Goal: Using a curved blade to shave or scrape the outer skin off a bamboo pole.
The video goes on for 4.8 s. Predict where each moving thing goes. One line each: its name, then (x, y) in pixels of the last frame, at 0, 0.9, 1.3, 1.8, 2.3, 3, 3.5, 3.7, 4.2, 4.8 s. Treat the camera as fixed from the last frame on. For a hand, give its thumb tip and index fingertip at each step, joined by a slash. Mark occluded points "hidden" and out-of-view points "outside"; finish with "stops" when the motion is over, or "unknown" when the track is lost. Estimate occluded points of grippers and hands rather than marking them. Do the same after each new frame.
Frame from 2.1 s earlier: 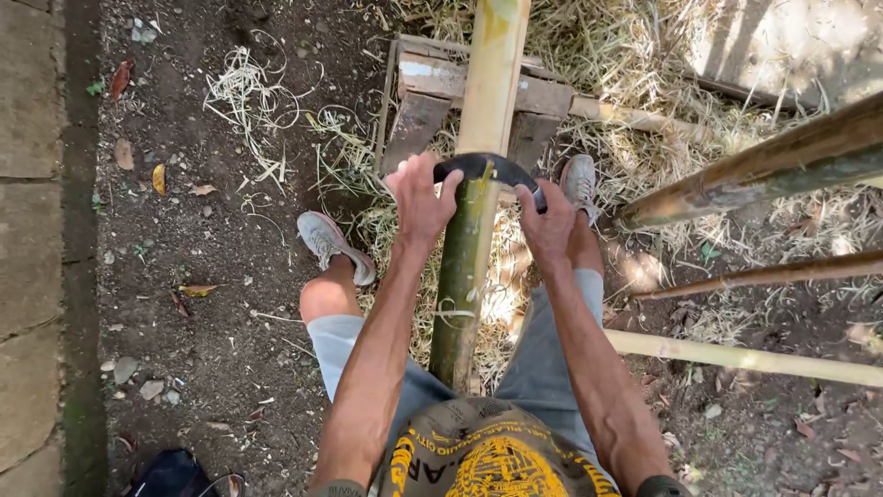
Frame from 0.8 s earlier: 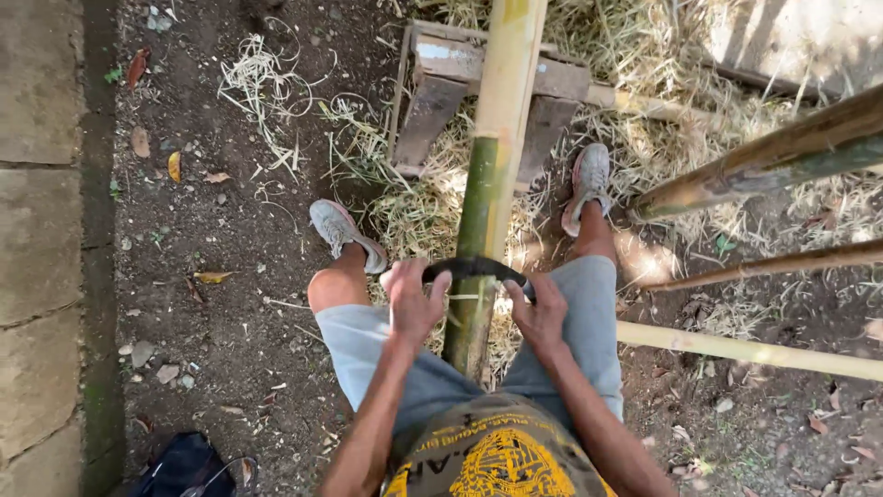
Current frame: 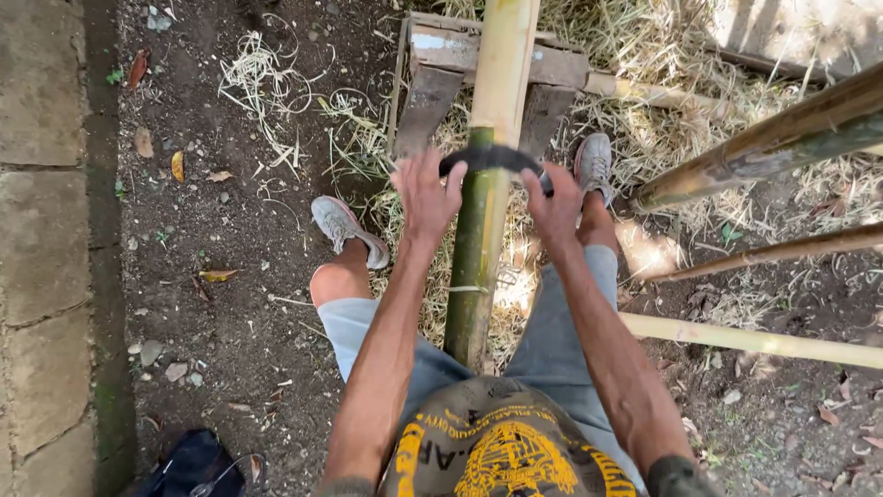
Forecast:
curved metal sickle blade: (493, 157) (486, 96) (487, 144) (475, 176) (467, 233) (482, 157) (475, 226) (487, 160) (461, 243) (475, 254)
left hand: (462, 167)/(446, 166) (454, 98)/(437, 100) (458, 141)/(442, 137) (448, 182)/(437, 179) (433, 242)/(423, 240) (447, 167)/(437, 168) (441, 238)/(433, 241) (452, 172)/(447, 175) (429, 257)/(422, 254) (440, 264)/(429, 252)
right hand: (529, 172)/(534, 173) (524, 129)/(543, 138) (526, 173)/(543, 184) (511, 204)/(531, 215) (506, 257)/(527, 264) (526, 177)/(542, 193) (514, 241)/(527, 239) (529, 177)/(548, 192) (497, 254)/(516, 258) (512, 270)/(524, 269)

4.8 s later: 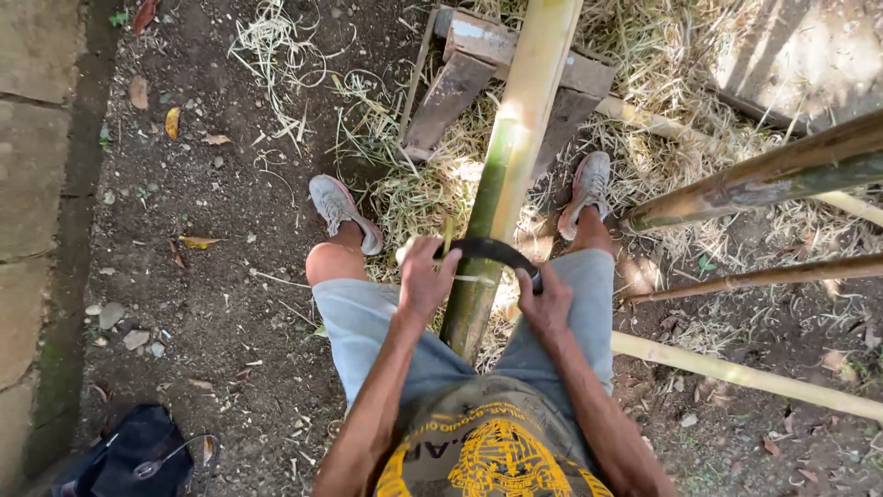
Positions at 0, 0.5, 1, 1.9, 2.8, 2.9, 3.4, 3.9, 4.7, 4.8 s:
curved metal sickle blade: (490, 248) (474, 171) (476, 167) (503, 150) (530, 80) (535, 58) (552, 56) (554, 58) (543, 105) (537, 115)
thick, partly peeled green bamboo pole: (504, 173) (511, 148) (519, 95) (534, 109) (534, 141) stops
left hand: (455, 253)/(445, 240) (499, 280)/(463, 247) (498, 284)/(466, 262) (507, 287)/(464, 264) (508, 80)/(488, 75) (508, 70)/(484, 73) (526, 61)/(500, 64) (529, 61)/(507, 61) (528, 100)/(504, 92) (524, 112)/(501, 104)
right hand: (523, 268)/(533, 269) (515, 191)/(534, 182) (514, 184)/(524, 179) (525, 195)/(524, 221) (561, 103)/(573, 112) (565, 91)/(575, 108) (579, 84)/(589, 105) (578, 92)/(582, 101) (558, 132)/(564, 131) (553, 146)/(556, 145)

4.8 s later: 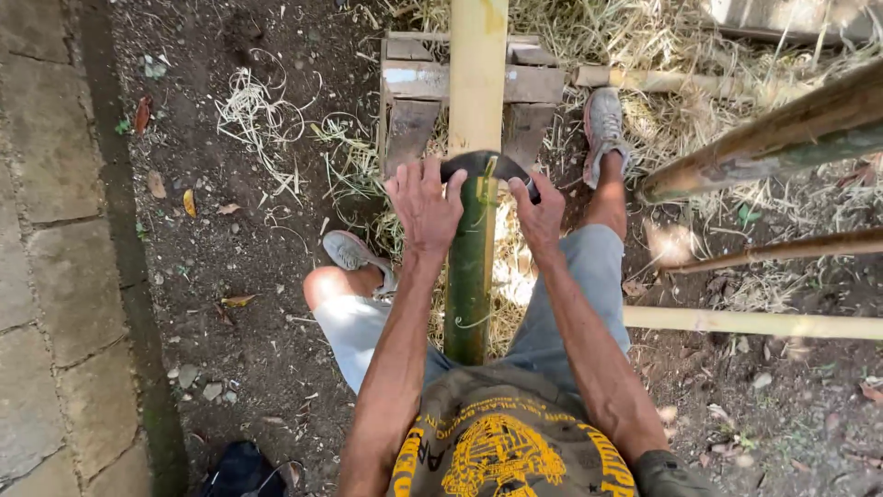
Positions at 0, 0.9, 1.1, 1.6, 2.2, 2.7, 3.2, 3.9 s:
curved metal sickle blade: (486, 164) (484, 283) (483, 199) (476, 239) (480, 166) (477, 293) (476, 171) (480, 266)
left hand: (464, 175)/(440, 172) (456, 295)/(440, 297) (453, 210)/(437, 210) (448, 252)/(430, 254) (449, 179)/(432, 181) (449, 309)/(431, 312) (448, 183)/(431, 185) (451, 282)/(436, 280)
right hand: (514, 183)/(519, 179) (513, 292)/(517, 289) (512, 210)/(520, 206) (508, 247)/(516, 242) (512, 179)/(523, 175) (512, 296)/(521, 291) (516, 188)/(527, 189) (517, 277)/(526, 269)

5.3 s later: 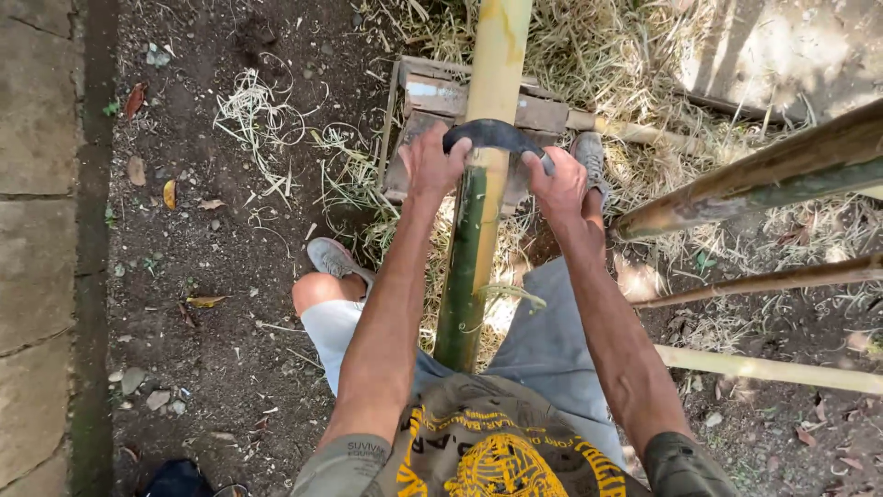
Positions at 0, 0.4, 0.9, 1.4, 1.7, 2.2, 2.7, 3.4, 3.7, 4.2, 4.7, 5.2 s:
curved metal sickle blade: (493, 134) (488, 134) (482, 182) (477, 266) (483, 181) (474, 259) (481, 209) (483, 279) (484, 260) (500, 172) (495, 143) (494, 169)
left hand: (465, 144)/(451, 145) (460, 155)/(446, 162) (458, 193)/(447, 195) (449, 276)/(433, 273) (456, 188)/(440, 192) (450, 267)/(437, 267) (457, 220)/(439, 219) (457, 288)/(441, 282) (463, 276)/(445, 270) (466, 180)/(460, 187) (462, 147)/(448, 144) (461, 173)/(447, 180)
right hand: (527, 157)/(541, 161) (524, 174)/(538, 174) (517, 206)/(531, 202) (509, 290)/(517, 281) (519, 202)/(533, 204) (512, 278)/(518, 275) (513, 229)/(522, 231) (513, 297)/(518, 285) (527, 283)/(535, 276) (533, 189)/(553, 200) (533, 145)/(551, 151) (525, 197)/(541, 190)

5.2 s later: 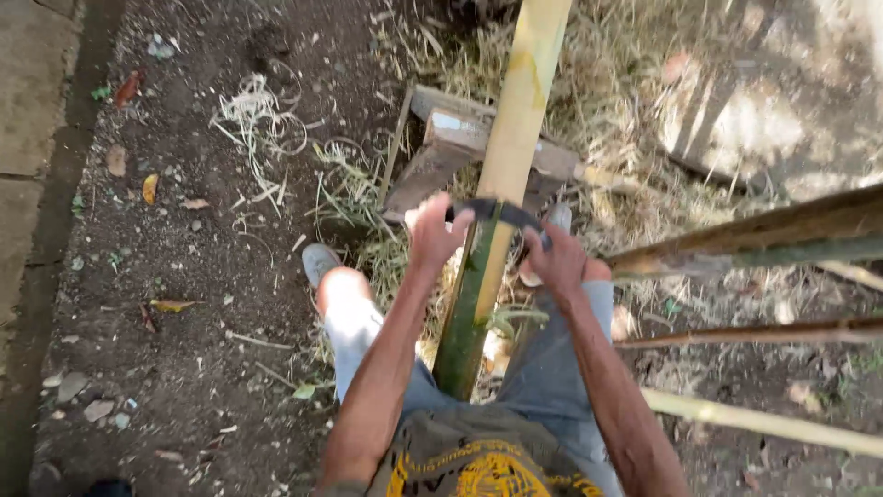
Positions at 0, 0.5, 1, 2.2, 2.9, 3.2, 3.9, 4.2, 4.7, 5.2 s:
curved metal sickle blade: (498, 211) (478, 240) (472, 267) (489, 247) (473, 301) (477, 268) (478, 221) (475, 241) (467, 222) (482, 235)
thick, partly peeled green bamboo pole: (491, 232) (491, 232) (491, 232) (491, 232) (491, 232) (491, 232) (494, 184) (496, 196) (496, 200) (489, 210)
left hand: (468, 212)/(452, 217) (452, 247)/(442, 242) (448, 273)/(437, 270) (466, 254)/(447, 260) (449, 309)/(433, 299) (457, 279)/(437, 273) (495, 309)/(450, 284) (497, 310)/(454, 285) (500, 315)/(457, 294) (452, 243)/(441, 231)
right hand: (525, 241)/(539, 236) (512, 258)/(529, 256) (510, 287)/(524, 288) (525, 266)/(528, 261) (503, 318)/(514, 311) (511, 289)/(519, 277) (518, 247)/(526, 246) (513, 267)/(523, 268) (502, 253)/(512, 262) (516, 252)/(527, 243)

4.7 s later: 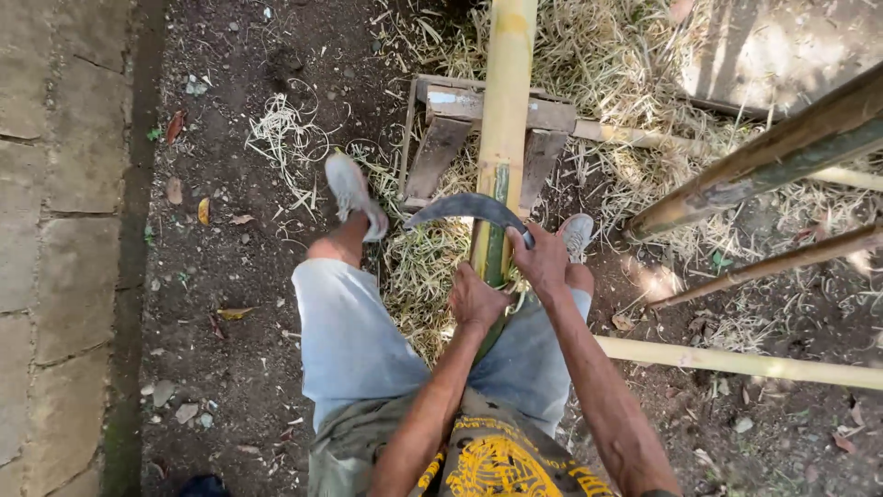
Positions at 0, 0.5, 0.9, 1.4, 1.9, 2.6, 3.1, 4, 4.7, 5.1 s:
curved metal sickle blade: (473, 204) (488, 215) (497, 137) (491, 140) (490, 161) (483, 239) (495, 154) (501, 183) (505, 149) (492, 241)
left hand: (516, 290)/(473, 274) (460, 226)/(449, 216) (469, 152)/(458, 158) (464, 158)/(455, 166) (461, 175)/(452, 184) (454, 250)/(441, 257) (463, 160)/(454, 167) (468, 199)/(458, 208) (468, 171)/(461, 177) (458, 252)/(449, 253)
right hand: (510, 229)/(523, 238) (522, 227)/(534, 217) (525, 147)/(550, 147) (521, 147)/(543, 144) (525, 171)/(544, 171) (515, 251)/(530, 249) (532, 163)/(550, 178) (532, 195)/(541, 191) (535, 166)/(546, 162) (522, 248)/(537, 239)

